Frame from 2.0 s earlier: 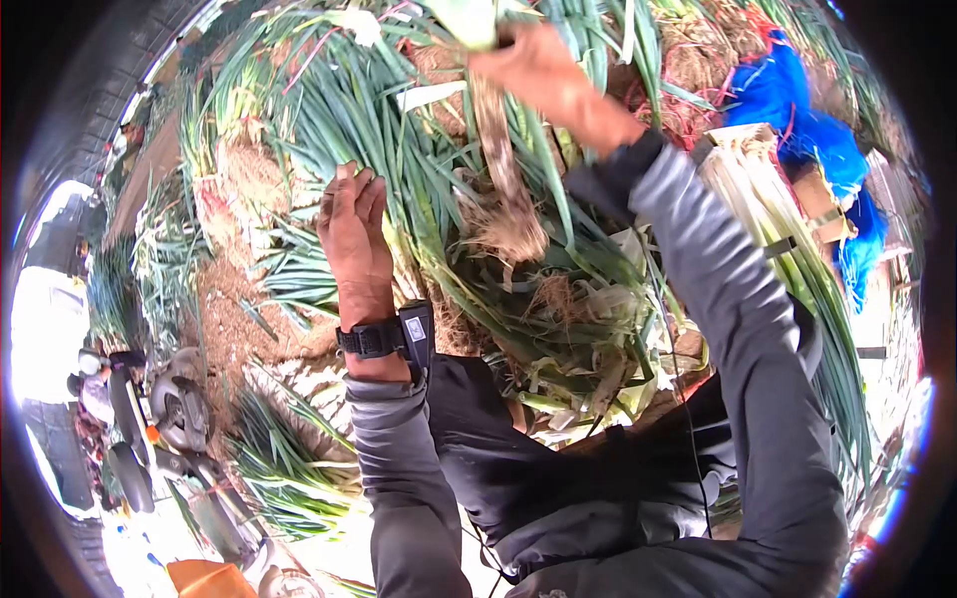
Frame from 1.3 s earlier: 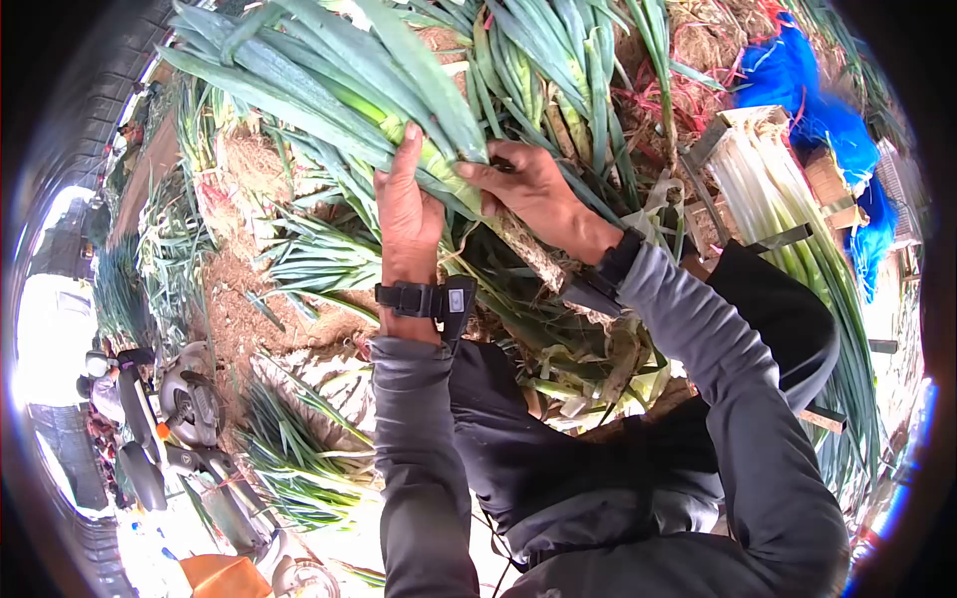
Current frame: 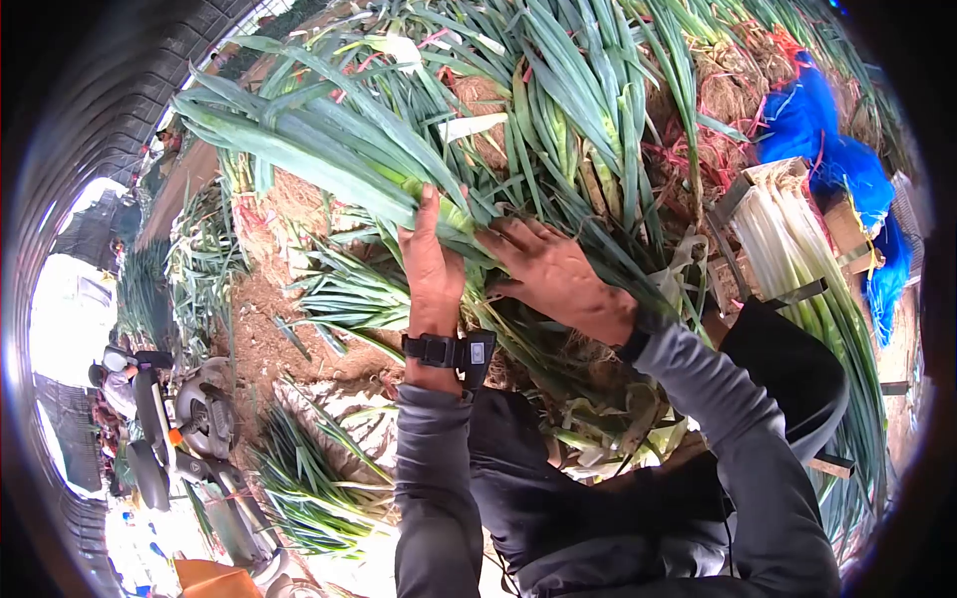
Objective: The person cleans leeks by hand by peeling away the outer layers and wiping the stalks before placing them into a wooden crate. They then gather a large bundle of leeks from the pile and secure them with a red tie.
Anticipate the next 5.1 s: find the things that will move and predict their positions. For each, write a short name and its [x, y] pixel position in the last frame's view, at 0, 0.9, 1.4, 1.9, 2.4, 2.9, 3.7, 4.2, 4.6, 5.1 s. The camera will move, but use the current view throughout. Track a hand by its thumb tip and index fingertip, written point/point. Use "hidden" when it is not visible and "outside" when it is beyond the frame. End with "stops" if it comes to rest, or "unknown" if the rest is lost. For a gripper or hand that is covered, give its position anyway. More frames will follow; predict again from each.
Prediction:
leek with green leaves and roots: [452, 226] [440, 201] [435, 211] [439, 230] [399, 243] [489, 212] [453, 214] [421, 213] [413, 217] [410, 211]
left hand: [430, 192]/[426, 178] [435, 196]/[431, 183] [414, 186]/[406, 183] [455, 220]/[408, 195] [359, 225]/[367, 220] [464, 188]/[486, 176] [441, 181]/[428, 171] [394, 186]/[397, 177] [385, 186]/[376, 183] [345, 207]/[367, 184]
right hand: [498, 285]/[485, 231] [611, 266]/[603, 264] [564, 263]/[573, 281] [595, 376]/[580, 345] [734, 328]/[735, 302] [509, 221]/[508, 208] [574, 252]/[568, 241] [541, 299]/[542, 258] [577, 267]/[569, 283] [594, 303]/[591, 281]

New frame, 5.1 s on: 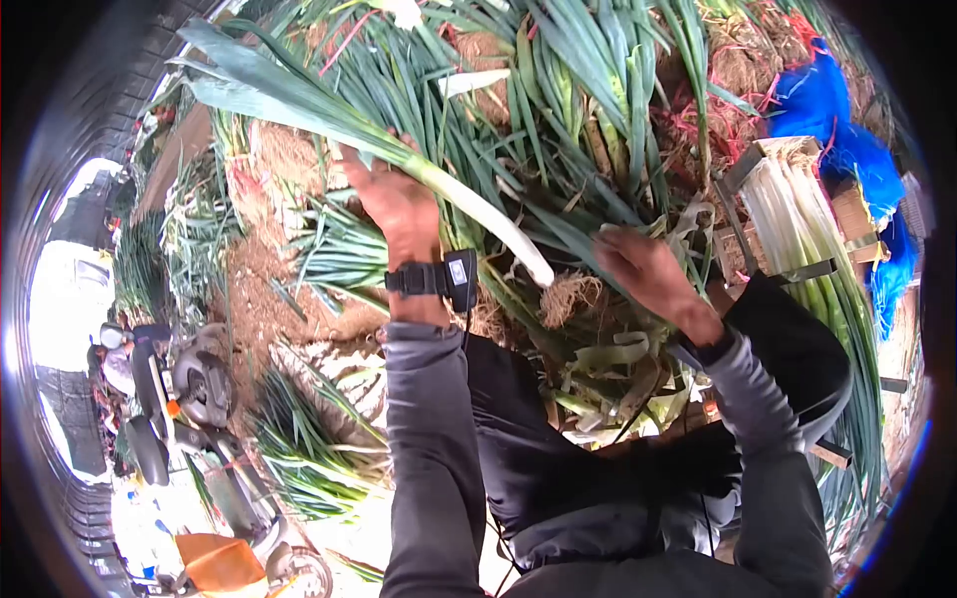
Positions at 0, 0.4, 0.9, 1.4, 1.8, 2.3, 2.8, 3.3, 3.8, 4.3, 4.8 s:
leek with green leaves and roots: [407, 160] [480, 164] [495, 169] [453, 162] [419, 178] [418, 166] [427, 199] [389, 193] [413, 194] [391, 211] [394, 185]
left hand: [337, 156]/[361, 133] [441, 123]/[451, 114] [477, 127]/[453, 102] [448, 127]/[421, 118] [403, 141]/[360, 136] [363, 137]/[390, 131] [362, 165]/[401, 165] [329, 169]/[344, 164] [360, 162]/[382, 155] [342, 188]/[364, 188] [332, 166]/[359, 158]
right hand: [600, 260]/[597, 237] [479, 171]/[489, 151] [495, 160]/[510, 151] [583, 243]/[598, 230] [641, 304]/[635, 293] [535, 255]/[529, 236] [643, 366]/[629, 339] [739, 334]/[729, 323] [560, 302]/[557, 278] [682, 379]/[684, 364] [603, 292]/[615, 235]

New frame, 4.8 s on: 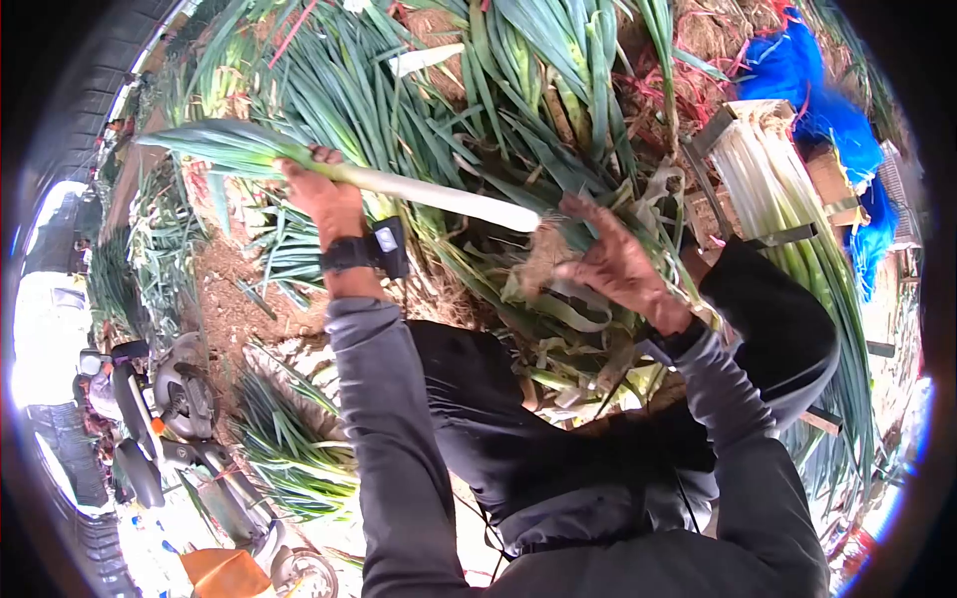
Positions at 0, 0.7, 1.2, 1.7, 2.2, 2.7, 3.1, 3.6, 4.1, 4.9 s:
leek with green leaves and roots: [341, 172] [376, 180] [353, 134] [430, 120] [364, 146] [404, 136] [401, 134] [361, 155] [389, 148] [396, 133]
left hand: [277, 160]/[303, 149] [318, 154]/[323, 163] [329, 115]/[310, 109] [412, 89]/[377, 72] [341, 119]/[297, 118] [350, 99]/[359, 93] [336, 104]/[367, 89] [281, 136]/[319, 108] [307, 121]/[371, 89] [366, 99]/[354, 90]
right hand: [567, 267]/[577, 205] [644, 431]/[644, 417] [570, 315]/[556, 307] [477, 165]/[485, 149] [744, 162]/[736, 151] [504, 199]/[510, 195] [522, 190]/[528, 179] [614, 222]/[616, 205] [490, 207]/[485, 193] [590, 179]/[579, 182]

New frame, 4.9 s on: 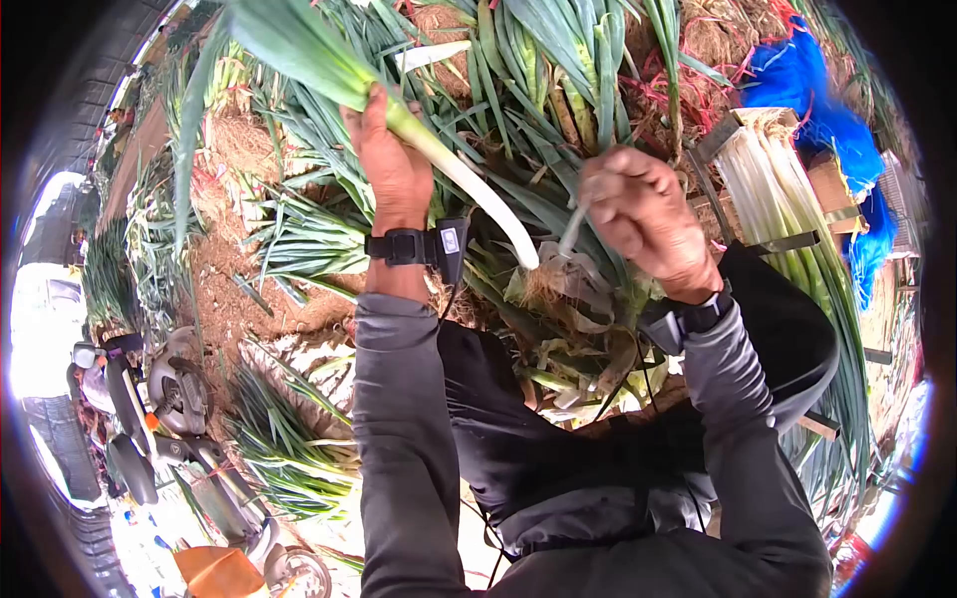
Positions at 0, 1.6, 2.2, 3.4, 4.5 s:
leek with green leaves and roots: [407, 127] [375, 126] [476, 111] hidden [802, 288]
left hand: [379, 91]/[365, 82] [343, 101]/[327, 106] [435, 84]/[422, 72] [593, 133]/[591, 126] [781, 183]/[771, 182]
right hand: [609, 181]/[597, 183] [592, 307]/[586, 306] [515, 144]/[521, 134] unknown

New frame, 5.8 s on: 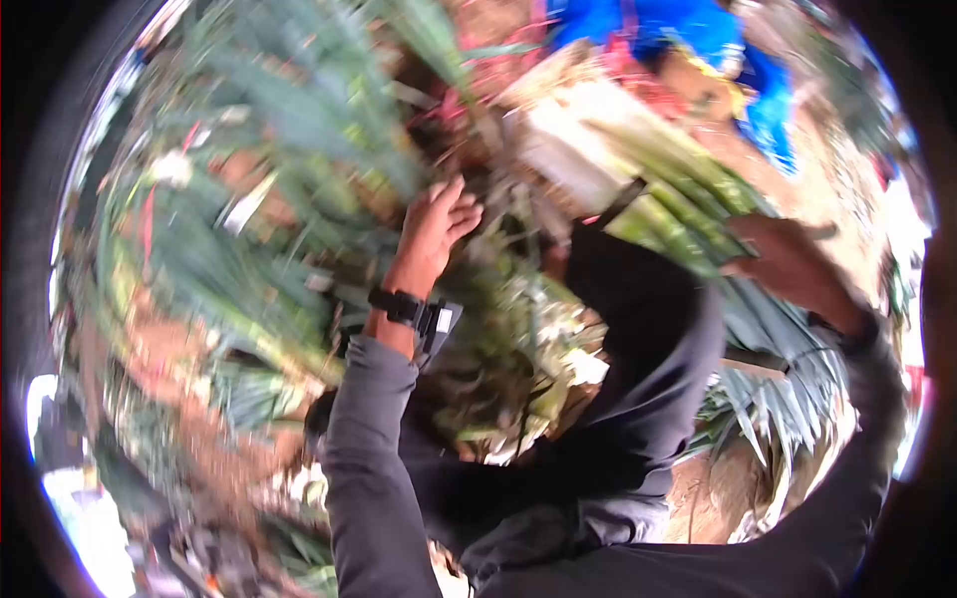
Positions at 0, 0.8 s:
left hand: [456, 181]/[462, 186] [210, 387]/[218, 377]
right hand: [736, 271]/[733, 226] [333, 399]/[339, 400]

